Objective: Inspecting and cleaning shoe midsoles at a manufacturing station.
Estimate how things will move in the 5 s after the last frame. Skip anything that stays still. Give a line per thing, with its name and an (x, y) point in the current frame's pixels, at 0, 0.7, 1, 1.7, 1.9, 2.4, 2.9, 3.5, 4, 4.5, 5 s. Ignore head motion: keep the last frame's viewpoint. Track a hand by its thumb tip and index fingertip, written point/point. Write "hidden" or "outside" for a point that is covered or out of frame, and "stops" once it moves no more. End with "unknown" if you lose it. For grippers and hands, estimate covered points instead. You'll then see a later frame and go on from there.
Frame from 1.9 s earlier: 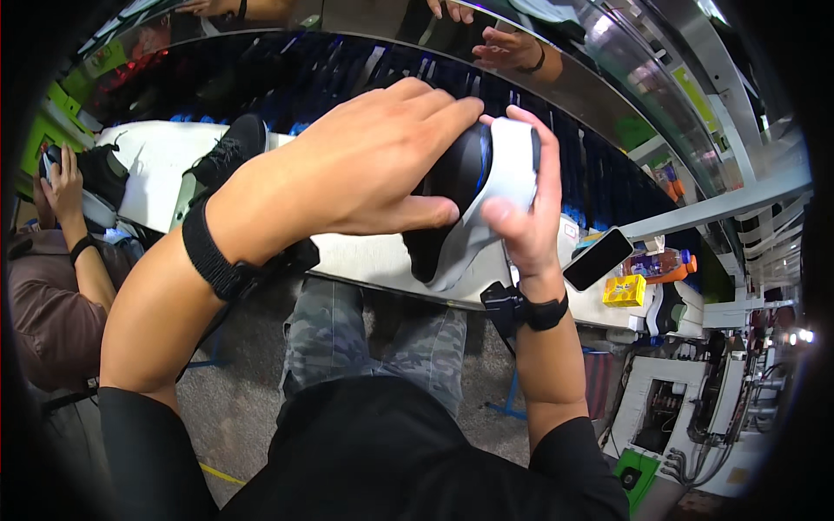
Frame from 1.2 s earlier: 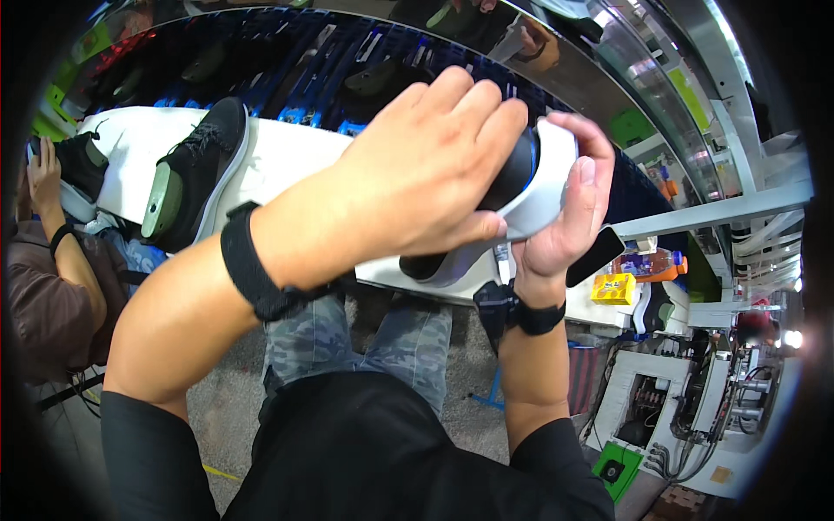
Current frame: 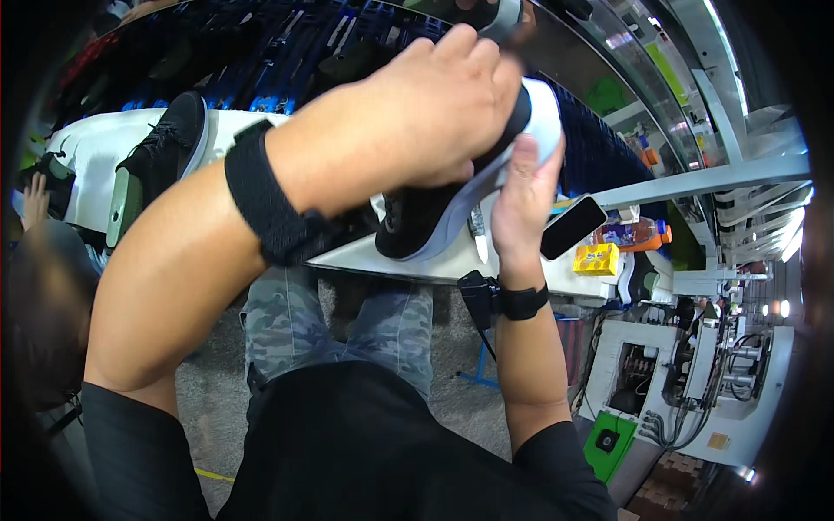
black sneaker with white sole on green last: (463, 182) (475, 308) (344, 301) (311, 255) (314, 253) (341, 276) (535, 287) (542, 289) (503, 288) (728, 240) hidden
black sneaker upper on green last: hidden hidden hidden hidden hidden hidden (523, 128) (523, 128) (519, 115) (337, 186) (356, 158)
left hand: (450, 140)/(497, 70) (469, 396)/(538, 223) (308, 445)/(296, 184) (263, 319)/(213, 187) (266, 320)/(214, 187) (285, 371)/(252, 220) (447, 398)/(392, 172) (487, 172)/(475, 151) (521, 134)/(508, 115) (273, 173)/(278, 161) (413, 176)/(444, 133)
right hand: (523, 135)/(540, 104) (409, 294)/(447, 265) (326, 356)/(372, 310) (298, 327)/(322, 306) (301, 324)/(322, 303) (324, 336)/(353, 222) (490, 388)/(525, 256) (541, 371)/(555, 322) (532, 378)/(527, 339) (690, 371)/(706, 312) (597, 63)/(611, 58)

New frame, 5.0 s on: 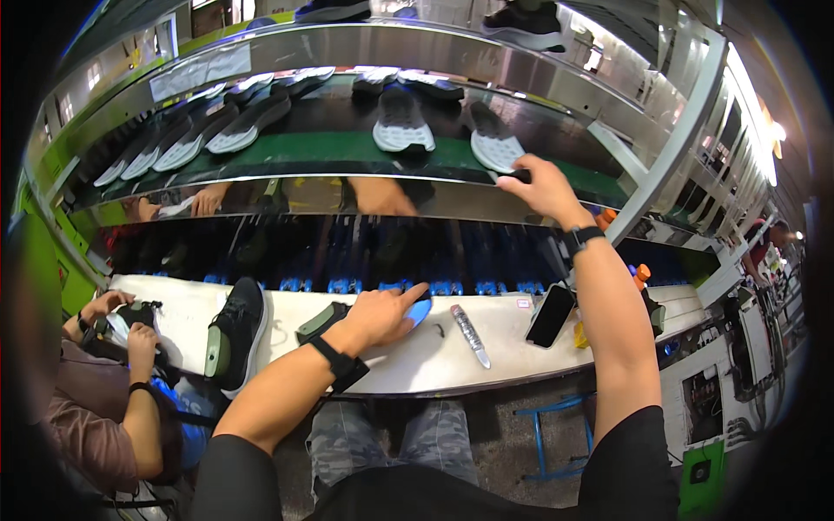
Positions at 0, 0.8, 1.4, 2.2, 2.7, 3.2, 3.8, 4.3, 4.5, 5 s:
black sneaker upper on green last: (365, 319) (397, 375) (412, 381) (375, 374) (348, 378) (337, 382) (348, 388) (351, 383) (375, 403) (434, 386)
white sneaker sole with black tread: (495, 141) (412, 429) (431, 432) (353, 427) (345, 422) (338, 422) (362, 430) (358, 422) (395, 446) (451, 441)
left hand: (408, 322)/(420, 286) (402, 434)/(375, 413) (425, 442)/(384, 426) (368, 442)/(364, 363) (327, 434)/(315, 374) (317, 445)/(294, 389) (350, 432)/(309, 375) (344, 426)/(309, 377) (362, 467)/(366, 397) (450, 450)/(437, 422)
right hand: (505, 183)/(517, 169) (426, 449)/(436, 409) (436, 443)/(464, 415) (377, 433)/(392, 404) (384, 425)/(403, 398) (377, 425)/(389, 396) (371, 431)/(382, 409) (374, 428)/(389, 406) (409, 433)/(431, 399) (448, 477)/(480, 392)

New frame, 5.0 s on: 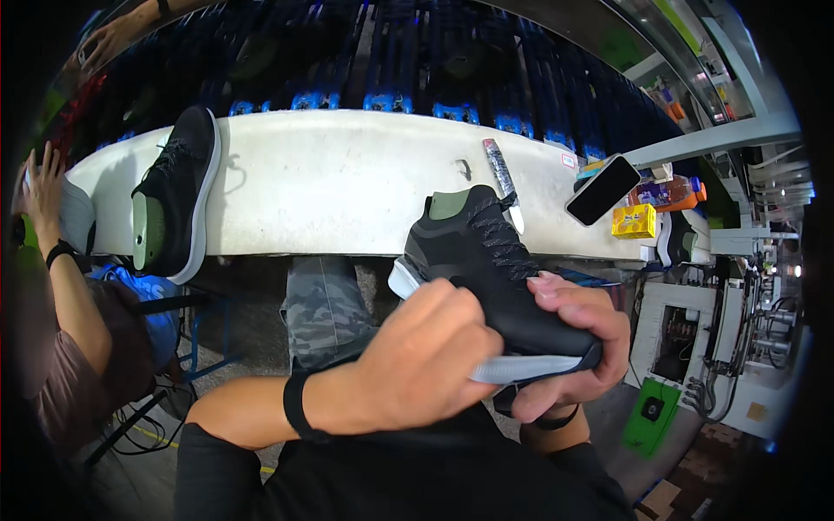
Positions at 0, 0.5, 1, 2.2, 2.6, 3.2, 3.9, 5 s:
black sneaker upper on green last: (489, 274) (488, 280) (497, 258) (390, 123) (451, 124) (534, 178) (557, 143) (501, 245)
white sneaker sole with black tread: (502, 367) (488, 351) (507, 325) (449, 117) (507, 113) (581, 178) (593, 128) (493, 306)
left hand: (492, 372)/(489, 339) (477, 376)/(442, 306) (485, 348)/(447, 265) (389, 154)/(392, 0) (462, 149)/(463, 18) (513, 222)/(555, 96) (515, 153)/(561, 68) (511, 390)/(573, 193)
right hand: (492, 425)/(567, 304) (511, 408)/(569, 325) (584, 367)/(610, 294) (467, 74)/(474, 18) (547, 80)/(518, 25) (598, 181)/(598, 131) (591, 139)/(605, 73) (441, 281)/(483, 242)

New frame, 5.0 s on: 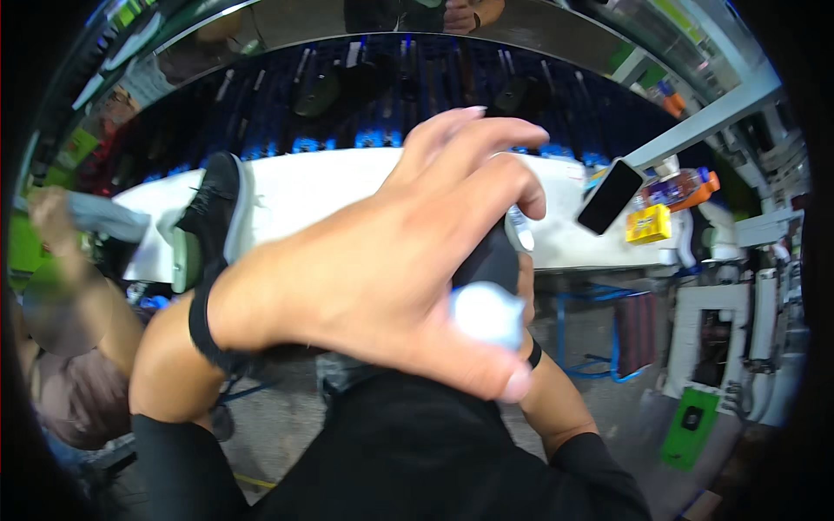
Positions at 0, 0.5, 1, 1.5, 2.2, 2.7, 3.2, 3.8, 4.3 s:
black sneaker upper on green last: (493, 260) (328, 287) (325, 274) (333, 275) (358, 272) (581, 280) (568, 273) hidden hidden
white sneaker sole with black tread: (489, 317) (339, 354) (341, 325) (348, 332) (371, 334) (543, 327) (536, 311) hidden hidden
black sneaker upper on green last: hidden hidden hidden hidden hidden (543, 101) (527, 91) (371, 208) (429, 211)
left hand: (489, 388)/(530, 205) (317, 401)/(256, 222) (319, 333)/(244, 230) (326, 343)/(218, 231) (331, 352)/(271, 251) (525, 126)/(495, 80) (510, 78)/(498, 82) (390, 217)/(370, 172) (462, 233)/(479, 166)
right hand: (454, 299)/(488, 260) (367, 349)/(398, 321) (363, 321)/(378, 298) (370, 327)/(401, 302) (478, 241)/(456, 224) (575, 417)/(597, 315) (602, 366)/(591, 319) unknown

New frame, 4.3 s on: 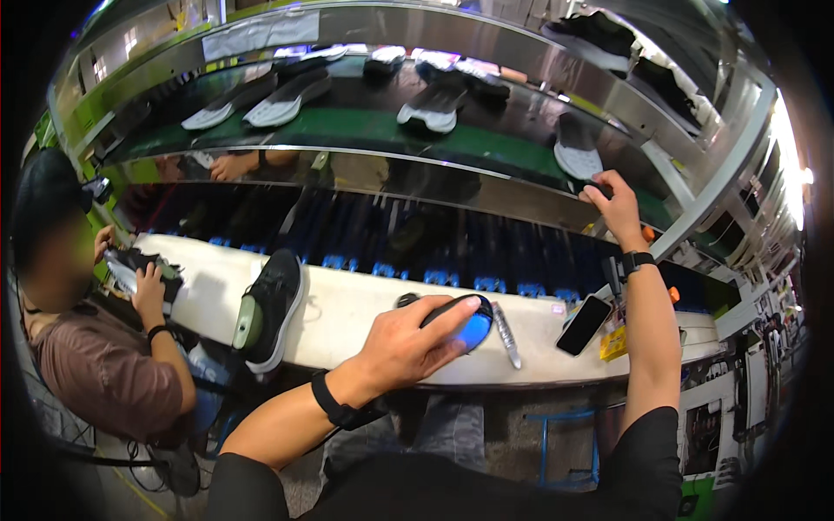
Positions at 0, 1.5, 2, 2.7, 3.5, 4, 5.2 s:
black sneaker upper on green last: (450, 323) (435, 365) (422, 354) (395, 363) (369, 363) (376, 368) (465, 374)
white sneaker sole with black tread: (576, 147) (446, 414) (429, 407) (395, 398) (370, 388) (377, 396) (496, 432)
left hand: (463, 342)/(478, 300) (432, 432)/(396, 411) (415, 409)/(408, 393) (375, 423)/(370, 367) (330, 425)/(303, 373) (366, 411)/(323, 358) (477, 447)/(471, 419)
right hand: (589, 189)/(598, 185) (451, 432)/(485, 405) (400, 424)/(435, 408) (402, 419)/(421, 392) (397, 412)/(412, 387) (394, 417)/(401, 394) (478, 470)/(514, 384)

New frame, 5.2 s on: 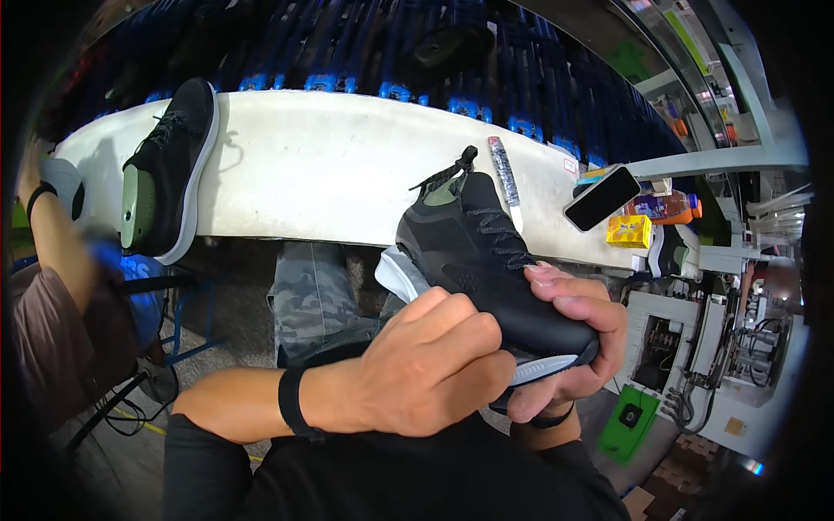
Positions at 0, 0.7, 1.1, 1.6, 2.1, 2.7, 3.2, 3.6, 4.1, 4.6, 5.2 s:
black sneaker upper on green last: (482, 267) (493, 263) (378, 222) (415, 112) (441, 125) (527, 150) (530, 196) (500, 254) (308, 247) (298, 249) (323, 283)
white sneaker sole with black tread: (521, 371) (492, 331) (421, 302) (495, 115) (498, 119) (574, 157) (603, 223) (517, 336) (308, 324) (302, 318) (334, 363)
left hand: (487, 382)/(492, 355) (465, 334)/(447, 237) (316, 258)/(333, 183) (392, 144)/outside (440, 146)/(465, 12) (506, 217)/(537, 81) (529, 273)/(593, 168) (489, 406)/(552, 271) (306, 366)/(279, 188) (276, 324)/(242, 186) (324, 421)/(316, 269)
right hand: (494, 436)/(562, 303) (530, 385)/(588, 298) (563, 208)/(516, 193) (525, 93)/(528, 36) (535, 72)/(509, 31) (617, 179)/(582, 82) (595, 254)/(615, 204) (485, 293)/(548, 229) (325, 323)/(363, 284) (329, 328)/(347, 299) (349, 349)/(389, 239)

